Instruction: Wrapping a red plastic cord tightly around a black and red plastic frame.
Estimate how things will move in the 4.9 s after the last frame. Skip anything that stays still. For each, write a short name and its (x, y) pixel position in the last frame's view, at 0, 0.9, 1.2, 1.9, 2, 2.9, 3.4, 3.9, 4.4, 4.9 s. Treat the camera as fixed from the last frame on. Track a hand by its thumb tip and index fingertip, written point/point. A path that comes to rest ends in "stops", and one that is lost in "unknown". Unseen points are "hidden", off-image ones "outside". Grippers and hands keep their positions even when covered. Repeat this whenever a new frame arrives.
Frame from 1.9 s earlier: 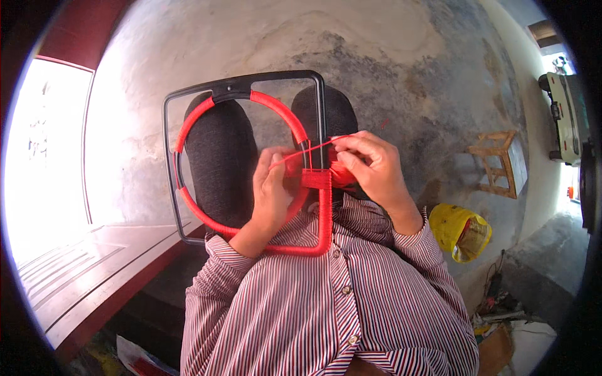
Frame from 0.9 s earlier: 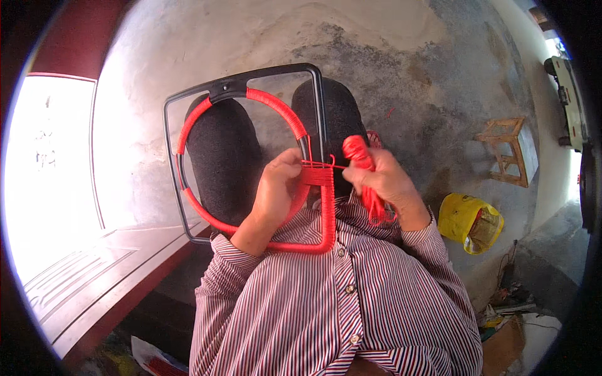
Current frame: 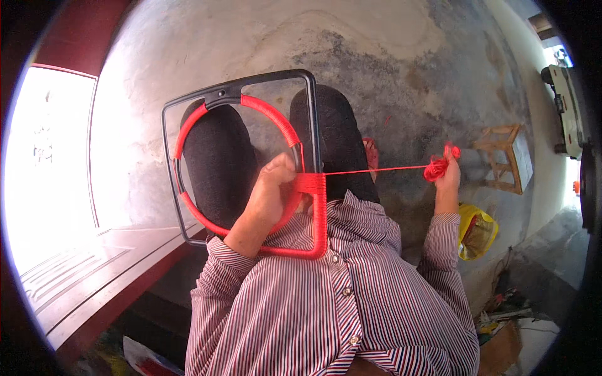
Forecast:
black and red plastic frame: (243, 164) (244, 163) (243, 163) (244, 163) (247, 159) (253, 166) (250, 170) (254, 177) (254, 156) (252, 159)
bundle of red plastic cord: (439, 166) (269, 157) (393, 165) (376, 173) (404, 177) (359, 156) (340, 158) (387, 173) (379, 173) (401, 192)
left hand: (288, 175)/(292, 171) (297, 179)/(300, 160) (292, 169)/(300, 161) (302, 174)/(303, 165) (303, 172)/(305, 167) (286, 142)/(314, 149) (289, 150)/(294, 143) (307, 169)/(315, 167) (301, 144)/(327, 142) (299, 168)/(322, 167)
right hand: (445, 147)/(442, 146) (323, 174)/(323, 158) (432, 164)/(425, 151) (362, 172)/(365, 164) (396, 166)/(398, 158) (363, 167)/(352, 147) (351, 146)/(348, 118) (414, 154)/(401, 147) (360, 170)/(357, 159) (387, 184)/(394, 197)

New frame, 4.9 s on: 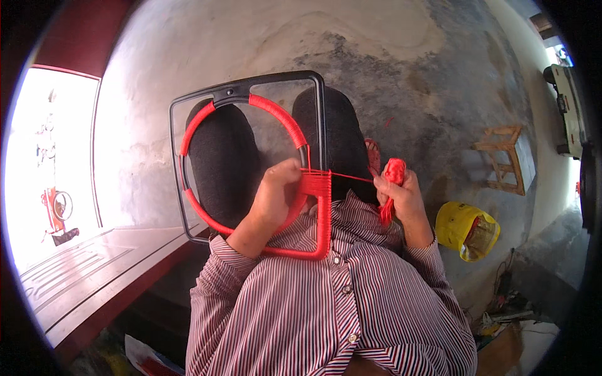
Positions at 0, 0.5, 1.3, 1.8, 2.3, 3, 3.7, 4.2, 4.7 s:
bundle of red plastic cord: (391, 185) (383, 172) (284, 145) (458, 170) (361, 177) (448, 159) (287, 159) (439, 168) (368, 169)
left hand: (292, 170)/(313, 167) (294, 171)/(314, 154) (304, 171)/(312, 159) (300, 162)/(311, 151) (307, 170)/(305, 167) (292, 142)/(312, 146) (279, 152)/(283, 148) (281, 143)/(292, 138) (299, 157)/(318, 137)
right hand: (377, 178)/(385, 190) (371, 168)/(377, 171) (336, 164)/(337, 152) (484, 133)/(471, 132) (348, 187)/(347, 165) (465, 153)/(458, 134) (317, 159)/(312, 119) (443, 132)/(429, 133) (351, 168)/(345, 154)

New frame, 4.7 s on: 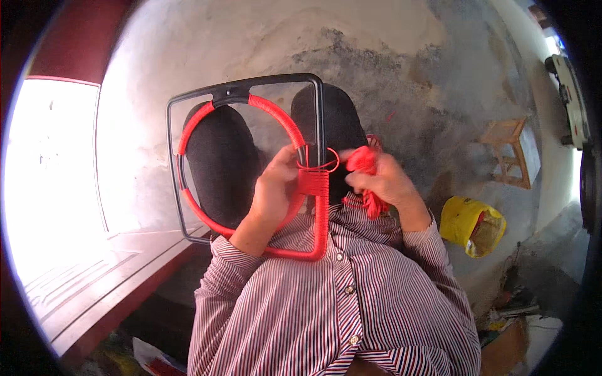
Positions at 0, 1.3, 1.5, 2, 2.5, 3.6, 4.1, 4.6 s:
bundle of red plastic cord: (366, 176) (301, 129) (278, 149) (479, 173) (374, 173) (302, 172) (446, 143) (379, 167)
left hand: (294, 167)/(313, 145) (283, 170)/(280, 148) (297, 172)/(302, 153) (295, 160)/(306, 151) (305, 176)/(307, 171) (285, 169)/(285, 156) (287, 160)/(301, 149) (297, 167)/(317, 155)
right hand: (348, 176)/(342, 161) (336, 145)/(346, 118) (327, 177)/(329, 158) (498, 158)/(488, 144) (356, 170)/(358, 165) (312, 172)/(303, 147) (462, 124)/(452, 116) (367, 157)/(373, 167)

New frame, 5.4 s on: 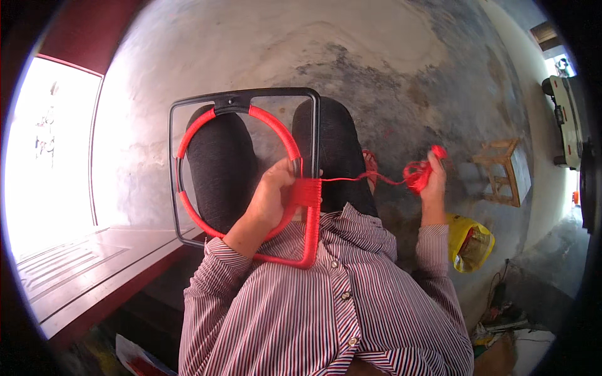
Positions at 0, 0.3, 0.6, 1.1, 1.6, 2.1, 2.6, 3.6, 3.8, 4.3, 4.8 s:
bundle of red plastic cord: (423, 170) (291, 181) (267, 155) (388, 195) (365, 177) (451, 173) (336, 192) (291, 179) (314, 180) (416, 168) (355, 183)
left hand: (293, 178)/(313, 169) (279, 176)/(279, 154) (288, 187)/(294, 169) (293, 179)/(303, 167) (294, 180)/(302, 169) (296, 177)/(298, 173) (300, 181)/(302, 171) (281, 182)/(282, 170) (267, 175)/(280, 179) (278, 158)/(296, 154) (290, 170)/(306, 170)
right hand: (429, 155)/(429, 154) (302, 176)/(296, 162) (328, 178)/(333, 164) (423, 179)/(408, 173) (354, 173)/(351, 163) (453, 152)/(450, 140) (323, 196)/(317, 179) (309, 182)/(300, 158) (327, 192)/(320, 169) (423, 147)/(410, 138) (364, 158)/(362, 160)

